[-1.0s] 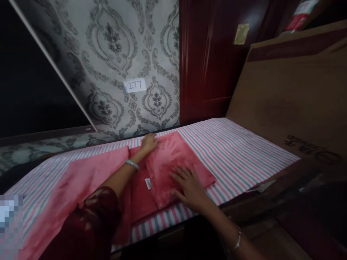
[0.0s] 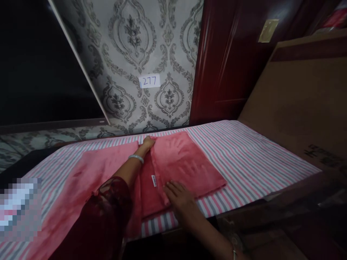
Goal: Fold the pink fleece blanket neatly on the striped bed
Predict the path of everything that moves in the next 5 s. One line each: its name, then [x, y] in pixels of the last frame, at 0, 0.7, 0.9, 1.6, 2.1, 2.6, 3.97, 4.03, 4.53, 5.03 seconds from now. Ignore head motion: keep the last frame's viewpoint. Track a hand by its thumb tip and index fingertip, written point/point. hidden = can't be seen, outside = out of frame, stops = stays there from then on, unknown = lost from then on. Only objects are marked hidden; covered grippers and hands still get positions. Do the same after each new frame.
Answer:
pink fleece blanket: [142, 182] [140, 164] stops
left hand: [157, 136]/[154, 135] [192, 142]/[190, 135] [191, 143]/[188, 136] [185, 141]/[184, 134] [179, 144]/[178, 137] [196, 142]/[192, 136] unknown
right hand: [173, 198]/[162, 187] [186, 176]/[187, 158] [187, 177]/[188, 160] [179, 185]/[177, 165] [173, 202]/[169, 178] [188, 179]/[188, 161] [175, 200]/[172, 183] [176, 202]/[173, 189] [170, 192]/[165, 176] [164, 173]/[158, 169]

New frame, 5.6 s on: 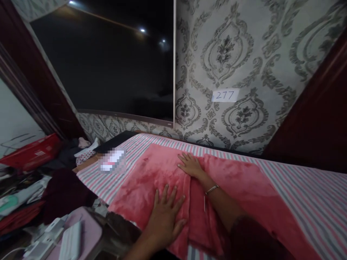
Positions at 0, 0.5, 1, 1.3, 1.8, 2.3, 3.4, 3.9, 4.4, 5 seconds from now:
left hand: [185, 222]/[186, 197] [161, 202]/[166, 191] [144, 205]/[144, 184] [145, 214]/[145, 188] [144, 201]/[147, 183] [185, 237]/[195, 214] [214, 208]/[222, 202] [220, 184]/[220, 168] [212, 171]/[216, 166] [211, 170]/[214, 165]
right hand: [178, 165]/[179, 156] [165, 164]/[165, 154] [145, 160]/[147, 152] [146, 161]/[148, 153] [159, 166]/[160, 155] [175, 165]/[178, 156] [212, 226]/[210, 204] [208, 231]/[205, 207] [215, 203]/[221, 185] [222, 215]/[216, 196]

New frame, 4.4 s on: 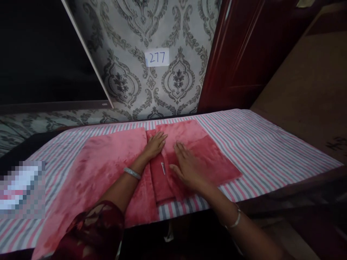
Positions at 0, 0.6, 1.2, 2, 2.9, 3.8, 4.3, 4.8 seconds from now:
pink fleece blanket: [151, 166] [150, 167] [150, 167] [153, 163] [154, 160] [154, 161] [150, 157] [152, 154]
left hand: [164, 142]/[167, 135] [162, 140]/[165, 136] [156, 137]/[159, 136] [164, 153]/[160, 156] [165, 146]/[160, 153] [162, 138]/[157, 147] [155, 134]/[156, 140] [160, 126]/[156, 129]
right hand: [169, 167]/[172, 149] [175, 173]/[169, 160] [168, 184]/[163, 168] [168, 144]/[165, 147] [169, 144]/[163, 142] [169, 139]/[162, 133] [163, 135]/[162, 127] [163, 134]/[163, 126]

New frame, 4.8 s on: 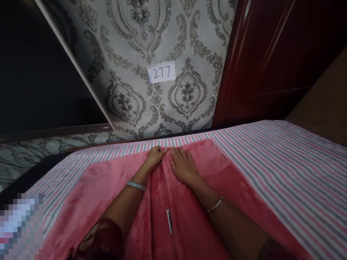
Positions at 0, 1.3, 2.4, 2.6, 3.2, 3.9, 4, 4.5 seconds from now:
pink fleece blanket: [154, 202] [155, 198] [146, 257] [146, 257] outside [147, 240] [147, 241] [145, 232]
left hand: [168, 148]/[163, 153] [161, 147]/[161, 151] [183, 196]/[177, 171] [192, 235]/[191, 208] outside outside outside outside

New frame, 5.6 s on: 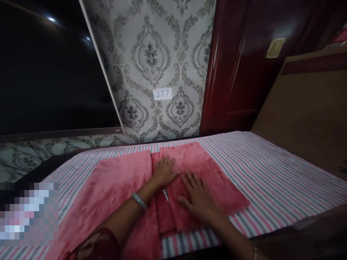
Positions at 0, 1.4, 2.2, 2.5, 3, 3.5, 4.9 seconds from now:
pink fleece blanket: [154, 191] [154, 191] [154, 191] [154, 192] [154, 190] [186, 175] [188, 178]
left hand: [179, 171]/[174, 158] [154, 160]/[150, 154] [68, 217]/[71, 212] [64, 219]/[71, 197] [79, 195]/[83, 180] [166, 138]/[164, 131] [196, 137]/[193, 136]
right hand: [178, 198]/[179, 178] outside/[137, 221] outside/[138, 224] outside/[94, 212] [80, 215]/[73, 195] [227, 177]/[218, 164] [243, 182]/[235, 171]

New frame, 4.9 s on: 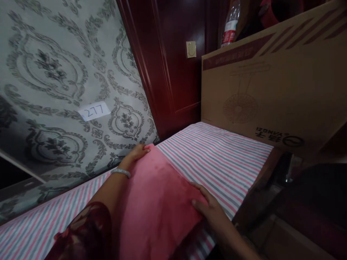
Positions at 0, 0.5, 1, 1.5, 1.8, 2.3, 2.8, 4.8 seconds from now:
pink fleece blanket: [157, 202] [159, 202] [148, 193] [110, 190] [101, 198] [128, 241] [134, 236] [134, 230]
right hand: [193, 198]/[188, 183] [193, 200]/[193, 185] [188, 196]/[185, 186] [135, 145]/[134, 135] [161, 204]/[143, 197] outside/[177, 251] [172, 241]/[176, 226] [154, 189]/[156, 192]

